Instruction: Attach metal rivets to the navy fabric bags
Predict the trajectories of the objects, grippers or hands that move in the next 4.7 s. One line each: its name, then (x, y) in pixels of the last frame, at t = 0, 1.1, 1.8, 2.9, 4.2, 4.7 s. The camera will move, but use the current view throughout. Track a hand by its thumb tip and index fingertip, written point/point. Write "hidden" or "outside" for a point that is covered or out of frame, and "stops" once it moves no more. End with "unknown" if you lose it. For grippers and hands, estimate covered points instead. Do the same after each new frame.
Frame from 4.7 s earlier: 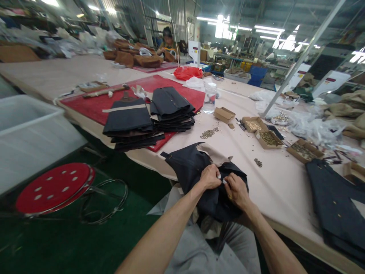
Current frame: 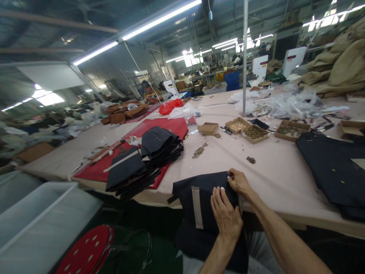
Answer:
navy fabric bag with beige strip: (210, 217) (206, 191) (206, 195) stops
left hand: (235, 208)/(225, 190) (212, 167)/(214, 169) (212, 179)/(214, 179) (210, 187)/(209, 182) (195, 183)/(202, 177) (207, 182)/(210, 178)
right hand: (231, 180)/(228, 177) (227, 178)/(222, 173) (225, 177)/(223, 175) (224, 178)/(224, 178) (220, 182)/(216, 179) (219, 180)/(217, 178)

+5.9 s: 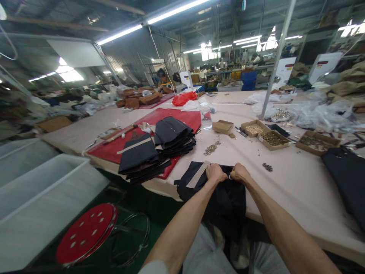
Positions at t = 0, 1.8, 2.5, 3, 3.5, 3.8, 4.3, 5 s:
navy fabric bag with beige strip: (217, 194) (209, 199) (212, 198) (212, 196) (212, 195) (214, 194) (213, 195) (210, 194)
left hand: (227, 177)/(219, 172) (223, 185)/(220, 181) (220, 180)/(218, 179) (221, 178)/(218, 178) (221, 178)/(219, 178) (220, 179)/(219, 177) (219, 179)/(219, 177) (216, 178)/(216, 177)
right hand: (230, 177)/(229, 174) (237, 168)/(237, 164) (228, 181)/(227, 179) (228, 178)/(226, 179) (227, 177)/(227, 177) (228, 179)/(229, 176) (228, 178)/(226, 177) (225, 180)/(225, 179)

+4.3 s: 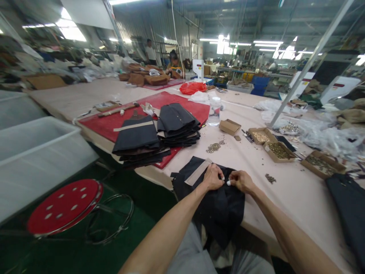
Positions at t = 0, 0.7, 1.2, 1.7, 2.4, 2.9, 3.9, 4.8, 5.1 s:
navy fabric bag with beige strip: (213, 197) (211, 196) (207, 186) (207, 186) (211, 198) (211, 202) stops
left hand: (224, 181)/(223, 179) (220, 180)/(221, 179) (217, 179)/(218, 176) (217, 180)/(218, 177) (225, 180)/(224, 176) (223, 178)/(223, 178) (225, 180)/(223, 180) stops
right hand: (232, 183)/(230, 180) (231, 184)/(231, 184) (220, 138)/(221, 136) (219, 138)/(219, 137) (228, 175)/(226, 174) (227, 178)/(226, 180) (227, 179)/(226, 181) (233, 177)/(231, 173) (230, 178)/(228, 175)

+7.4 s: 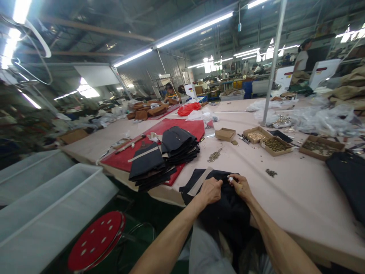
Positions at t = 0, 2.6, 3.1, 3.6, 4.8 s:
left hand: (221, 188)/(222, 188) (224, 193)/(221, 194) (221, 180)/(221, 183) (220, 180)/(220, 183) (224, 183)/(224, 185)

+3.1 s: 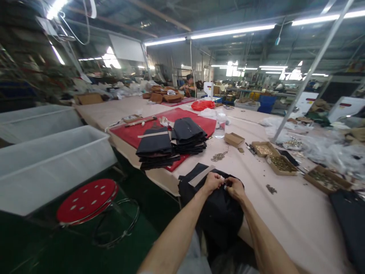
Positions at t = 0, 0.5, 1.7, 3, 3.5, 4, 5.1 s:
left hand: (225, 180)/(224, 182) (224, 179)/(223, 182) (226, 183)/(225, 185) stops
right hand: (229, 188)/(225, 184) (228, 188)/(225, 185) (232, 185)/(229, 182) (235, 188)/(235, 186) (237, 187)/(237, 184) (235, 188)/(236, 185) (234, 189)/(234, 187)

